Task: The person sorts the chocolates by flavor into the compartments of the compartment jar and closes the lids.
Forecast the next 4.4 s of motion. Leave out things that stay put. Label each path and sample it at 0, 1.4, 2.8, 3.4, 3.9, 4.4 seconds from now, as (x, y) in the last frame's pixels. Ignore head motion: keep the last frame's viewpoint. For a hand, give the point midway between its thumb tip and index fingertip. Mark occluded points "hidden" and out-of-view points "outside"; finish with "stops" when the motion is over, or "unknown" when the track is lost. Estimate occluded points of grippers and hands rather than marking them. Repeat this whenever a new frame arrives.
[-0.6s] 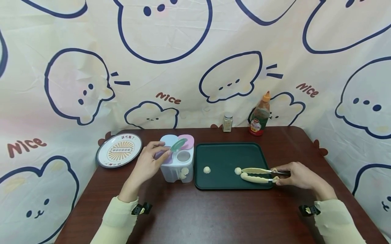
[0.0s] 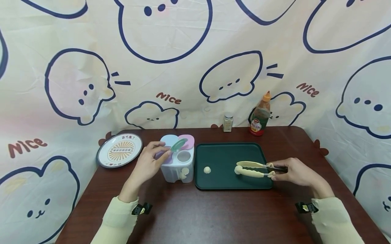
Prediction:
cream-tipped tongs: (264, 170) (226, 153) (225, 152) (248, 157) (256, 164) (261, 171)
round white chocolate: (239, 167) (201, 148) hidden hidden hidden hidden
right hand: (265, 172) (229, 156) (227, 155) (248, 160) (256, 166) (260, 171)

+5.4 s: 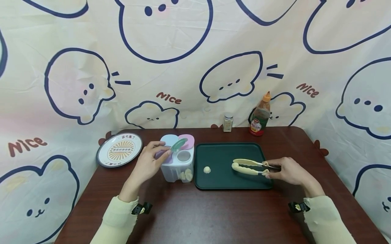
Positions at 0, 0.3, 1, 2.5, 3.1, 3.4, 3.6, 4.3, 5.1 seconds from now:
cream-tipped tongs: (260, 168) (255, 165) (239, 158) (213, 154) (227, 154) (229, 158) (229, 160) (229, 168) (230, 169)
round white chocolate: (235, 165) (231, 161) (213, 154) hidden hidden hidden hidden hidden hidden
right hand: (260, 170) (256, 167) (241, 160) (214, 158) (227, 156) (229, 161) (229, 163) (227, 169) (228, 170)

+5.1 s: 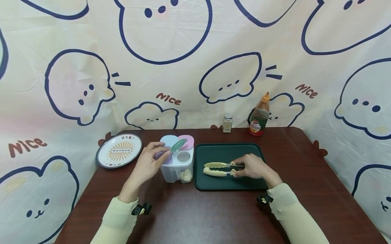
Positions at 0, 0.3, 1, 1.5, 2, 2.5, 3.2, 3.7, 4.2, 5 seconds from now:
cream-tipped tongs: (229, 169) (230, 166) (229, 158) (224, 155) (216, 156) (213, 155) (219, 154) (236, 151) (254, 146) (272, 145)
round white chocolate: (206, 169) (207, 165) (203, 156) (197, 152) (189, 154) (186, 153) hidden hidden hidden hidden
right hand: (228, 170) (229, 168) (230, 161) (226, 158) (217, 158) (215, 157) (220, 156) (236, 156) (250, 150) (269, 149)

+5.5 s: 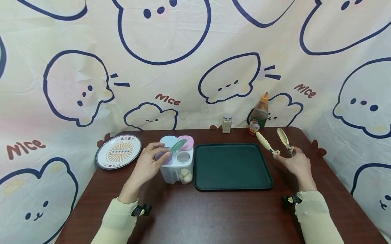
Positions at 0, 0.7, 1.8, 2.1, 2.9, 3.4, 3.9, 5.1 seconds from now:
cream-tipped tongs: (281, 149) (284, 155) (284, 159) (286, 161) stops
right hand: (281, 151) (282, 158) (282, 160) (284, 158) (274, 148) (258, 144) (242, 145) (207, 144)

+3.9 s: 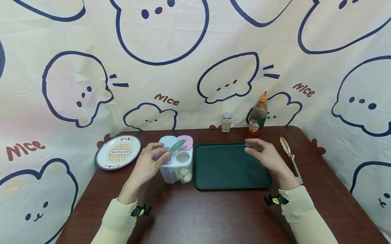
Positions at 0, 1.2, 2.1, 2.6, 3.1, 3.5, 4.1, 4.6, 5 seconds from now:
green flip lid of the compartment jar: (177, 145) (177, 145) (177, 145) (178, 145) (180, 148) (180, 153) (181, 157) stops
right hand: (241, 144) (206, 143) (185, 142) (181, 142) (183, 144) (185, 149) (183, 156) stops

